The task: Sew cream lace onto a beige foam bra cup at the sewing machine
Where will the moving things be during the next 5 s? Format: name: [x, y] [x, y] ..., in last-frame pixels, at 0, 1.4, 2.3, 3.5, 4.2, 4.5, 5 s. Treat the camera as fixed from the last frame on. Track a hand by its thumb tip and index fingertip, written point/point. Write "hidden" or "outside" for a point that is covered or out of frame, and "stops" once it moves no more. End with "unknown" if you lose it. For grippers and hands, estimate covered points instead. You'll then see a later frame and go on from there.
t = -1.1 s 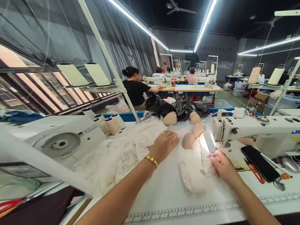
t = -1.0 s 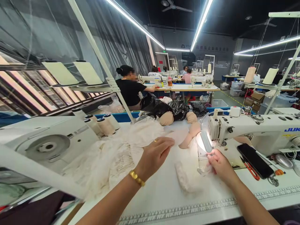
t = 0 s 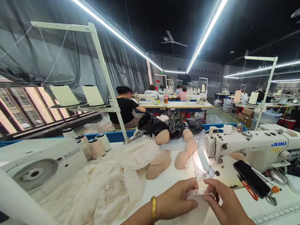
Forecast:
beige foam bra cup: [199, 199] [207, 182] [207, 181] [204, 171] [201, 167] [199, 179] [201, 220]
cream lace piece: [197, 211] [205, 194] [205, 192] [203, 182] [200, 174] [191, 184] outside
left hand: [193, 206]/[195, 196] [199, 184]/[200, 191] [207, 184]/[206, 189] [204, 175]/[205, 179] [210, 170]/[207, 170] [211, 215]/[213, 200] [208, 223]/[212, 205]
right hand: [206, 197]/[202, 184] [215, 181]/[210, 187] [215, 181]/[211, 186] [217, 182]/[214, 186] [216, 180]/[211, 182] [206, 182]/[205, 174] [210, 207]/[206, 193]

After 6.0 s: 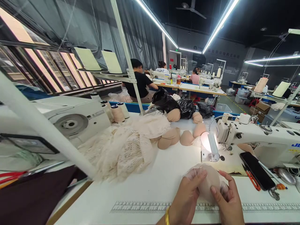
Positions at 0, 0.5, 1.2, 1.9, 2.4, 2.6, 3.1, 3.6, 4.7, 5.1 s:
beige foam bra cup: [208, 182] [214, 186] [214, 169] [213, 168] [211, 162] [212, 163] [211, 158] [211, 158] [215, 162] [213, 159]
cream lace piece: [206, 182] [219, 201] [216, 187] [216, 187] [213, 177] [212, 178] [212, 170] [212, 168] [214, 162] [213, 161]
left hand: [207, 169]/[210, 168] [202, 205]/[204, 208] [199, 178]/[203, 179] [201, 178]/[203, 179] [201, 165]/[203, 168] [197, 167]/[203, 169] [204, 163]/[208, 164] [205, 163]/[207, 164] [202, 167]/[208, 168] [200, 158]/[206, 163]
right hand: [213, 185]/[219, 172] [221, 176]/[215, 180] [222, 165]/[215, 167] [224, 165]/[216, 166] [223, 164]/[215, 164] unknown

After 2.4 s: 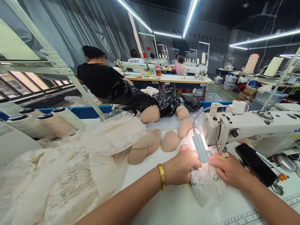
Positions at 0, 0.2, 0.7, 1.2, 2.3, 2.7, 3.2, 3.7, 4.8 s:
cream lace piece: [208, 186] [207, 189] [207, 177] [206, 175] [207, 167] [206, 164] [205, 162] [206, 165] [206, 165]
left hand: [192, 174]/[195, 178] [187, 178]/[194, 179] [195, 171]/[200, 171] [196, 170]/[199, 170] [193, 176]/[201, 176] [190, 164]/[198, 170] [191, 163]/[196, 168] [190, 164]/[195, 169] [192, 166]/[198, 169]

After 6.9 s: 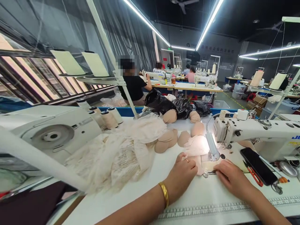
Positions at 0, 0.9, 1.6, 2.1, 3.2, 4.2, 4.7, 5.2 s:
beige foam bra cup: [196, 159] [206, 211] [209, 215] [208, 216] [207, 214] [211, 206] [208, 211] [207, 214]
cream lace piece: [196, 161] [207, 218] [209, 219] [208, 220] [208, 214] [219, 216] [212, 216] [211, 219]
left hand: [187, 168]/[192, 175] [205, 192]/[205, 198] [206, 194]/[206, 212] [206, 195]/[209, 211] [202, 199]/[210, 192] [199, 215]/[210, 224] outside outside
right hand: [219, 171]/[214, 173] [216, 198]/[214, 189] [221, 188]/[221, 199] [211, 197]/[212, 202] [220, 181]/[217, 189] [225, 216]/[224, 211] [220, 224]/outside outside

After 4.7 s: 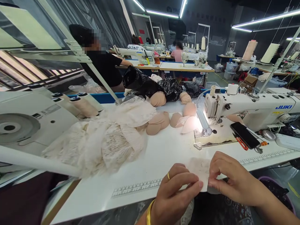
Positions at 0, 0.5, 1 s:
right hand: [210, 180]/[212, 184] [209, 182]/[213, 186] [210, 179]/[218, 182]

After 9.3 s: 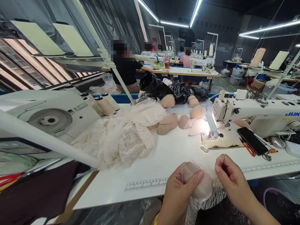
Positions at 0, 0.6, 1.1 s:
beige foam bra cup: [198, 182] [196, 181] [186, 180]
cream lace piece: [207, 191] [203, 191] [200, 182]
left hand: [202, 171]/[198, 175] [204, 172]/[199, 176] [191, 172]/[187, 175]
right hand: [215, 166]/[217, 173] [210, 172]/[211, 179] [215, 157]/[216, 162]

